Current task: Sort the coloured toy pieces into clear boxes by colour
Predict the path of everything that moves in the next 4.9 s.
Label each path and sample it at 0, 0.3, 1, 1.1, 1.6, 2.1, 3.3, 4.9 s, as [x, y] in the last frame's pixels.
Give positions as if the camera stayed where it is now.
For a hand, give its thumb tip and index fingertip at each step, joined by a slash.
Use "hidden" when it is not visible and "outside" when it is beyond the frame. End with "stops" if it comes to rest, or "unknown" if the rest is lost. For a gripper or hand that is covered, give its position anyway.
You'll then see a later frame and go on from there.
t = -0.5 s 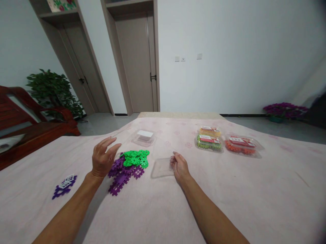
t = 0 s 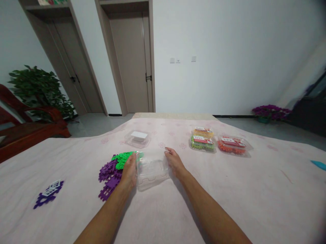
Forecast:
clear plastic box (green pieces): [152, 169] [159, 162] [165, 136] stops
clear labelled box (lime pieces): [203, 144] [203, 144] [203, 144] [203, 144] [199, 142] [172, 164] [163, 165] [118, 156]
bunch of green toy pieces: [124, 160] [124, 160] [127, 159] [126, 160] [125, 159] [108, 163] stops
bunch of lime toy pieces: [202, 146] [202, 146] [202, 146] [202, 146] [196, 144] [168, 168] [157, 168] [119, 156]
left hand: [136, 152]/[139, 154] [140, 156]/[145, 153] [113, 160]/[117, 156] [110, 164]/[114, 160] [122, 175]/[125, 165] [150, 171]/[150, 155] [161, 174]/[155, 153] [119, 166]/[112, 141]
right hand: [165, 152]/[165, 150] [171, 146]/[171, 147] [175, 135]/[176, 130] [183, 135]/[182, 129] [200, 147]/[198, 138] [172, 173]/[170, 161] [168, 172]/[167, 174] unknown

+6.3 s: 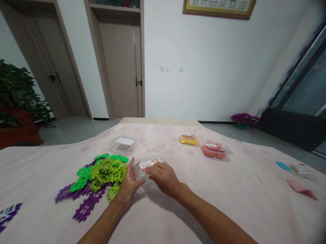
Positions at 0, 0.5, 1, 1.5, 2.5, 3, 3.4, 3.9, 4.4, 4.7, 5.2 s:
clear labelled box (lime pieces): [146, 169] [166, 158] [166, 144] [149, 153] stops
clear labelled box (yellow pieces): [189, 139] [189, 139] [189, 139] [187, 138] [164, 179] [160, 180] [162, 180] [163, 181] [162, 187] [162, 186] [118, 166]
bunch of yellow toy pieces: [189, 141] [189, 141] [189, 141] [184, 139] [160, 184] [154, 182] [154, 184] [155, 185] [156, 187] [161, 182] [119, 163]
left hand: [144, 176]/[133, 157] [151, 179]/[147, 166] [150, 183]/[154, 176] [152, 183]/[155, 178] [163, 195]/[153, 163] [161, 188]/[150, 162] unknown
right hand: [150, 176]/[147, 172] [167, 163]/[164, 160] [164, 148]/[163, 147] [187, 141]/[185, 138] [166, 189]/[166, 186] [160, 187]/[159, 184] [155, 188]/[153, 182] [157, 189]/[153, 182] [161, 185]/[158, 180] [174, 162]/[173, 158] [191, 164]/[188, 164]

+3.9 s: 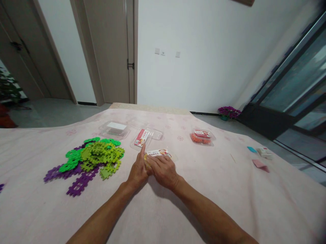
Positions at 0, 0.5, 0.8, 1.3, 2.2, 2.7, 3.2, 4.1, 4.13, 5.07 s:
clear labelled box (yellow pieces): [157, 158] [155, 162] [155, 162] [113, 145] [122, 147] [128, 149] [152, 152] [173, 128] stops
clear labelled box (orange pieces): [202, 137] [202, 137] [202, 137] [202, 137] [202, 137] [202, 137] [202, 137] [202, 137] [202, 137] [157, 156]
bunch of yellow toy pieces: [148, 163] [149, 165] [154, 161] [113, 144] [109, 154] stops
bunch of orange toy pieces: [201, 139] [201, 139] [201, 139] [201, 139] [201, 139] [201, 139] [201, 139] [201, 139] [201, 139] [152, 161]
left hand: [153, 165]/[143, 145] [154, 169]/[144, 146] [151, 169]/[140, 144] [108, 154]/[98, 128] [81, 139]/[105, 132] [128, 157]/[112, 137] [148, 158]/[135, 141] [149, 147]/[148, 141] [149, 146]/[148, 141] unknown
right hand: [150, 166]/[147, 160] [154, 163]/[151, 159] [167, 143]/[166, 140] [181, 147]/[178, 146] [174, 149]/[175, 148] [142, 157]/[136, 150] [149, 164]/[141, 152] [170, 134]/[169, 123] [170, 134]/[170, 122] [156, 161]/[155, 154]

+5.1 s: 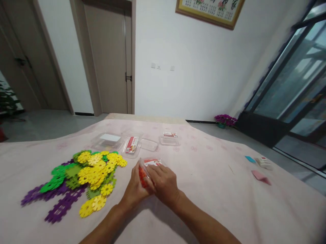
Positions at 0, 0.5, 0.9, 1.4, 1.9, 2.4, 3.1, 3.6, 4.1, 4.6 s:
clear labelled box (orange pieces): [150, 170] [141, 171] [137, 171] [133, 176] [134, 177] [136, 176] [143, 186] [132, 172] stops
bunch of orange toy pieces: [144, 176] [133, 177] [135, 175] [133, 176] [134, 176] [135, 179] [142, 186] [131, 171] stops
right hand: [147, 176]/[147, 168] [141, 184]/[140, 185] [153, 172]/[149, 163] [151, 178]/[147, 173] [155, 175]/[150, 176] [157, 172]/[155, 175] [146, 156]/[145, 161] [141, 163]/[138, 163] [140, 167]/[134, 168] [150, 176]/[146, 172]

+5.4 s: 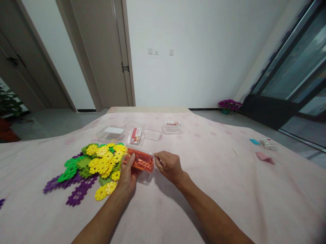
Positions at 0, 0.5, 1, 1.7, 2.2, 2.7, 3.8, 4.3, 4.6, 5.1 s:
clear labelled box (orange pieces): [140, 161] [139, 160] [144, 159] [134, 160] [133, 161] [138, 159] [141, 156] [135, 160] [113, 155] [104, 152]
bunch of orange toy pieces: [140, 161] [139, 160] [144, 159] [134, 166] [134, 167] [139, 161] [141, 157] [134, 159] [112, 155] [111, 159]
right hand: [157, 157]/[154, 159] [156, 156]/[153, 156] [160, 162]/[160, 161] [139, 168]/[140, 169] [140, 166]/[142, 167] [146, 158]/[148, 159] [155, 150]/[155, 150] [145, 154]/[145, 155] [159, 137]/[157, 139] [154, 149]/[153, 153]

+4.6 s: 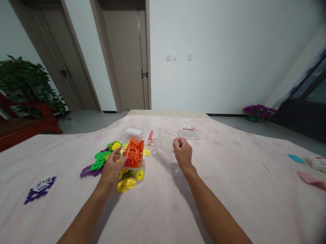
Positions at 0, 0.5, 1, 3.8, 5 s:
clear labelled box (yellow pieces): [190, 133] [190, 133] [190, 133] [184, 131] [171, 130]
clear labelled box (orange pieces): [133, 154] [126, 150] [115, 131] [102, 137] [102, 137]
bunch of yellow toy pieces: [128, 176] [128, 176] [128, 176] [128, 176] [119, 160]
bunch of orange toy pieces: [134, 153] [132, 157] [136, 158] [141, 158] [127, 178]
left hand: [128, 155]/[123, 147] [120, 157]/[125, 146] [107, 135]/[105, 130] [131, 156]/[133, 148] [116, 158]/[119, 153]
right hand: [176, 141]/[174, 143] [170, 152]/[169, 157] [171, 150]/[170, 150] [192, 131]/[197, 130] [123, 151]/[124, 146]

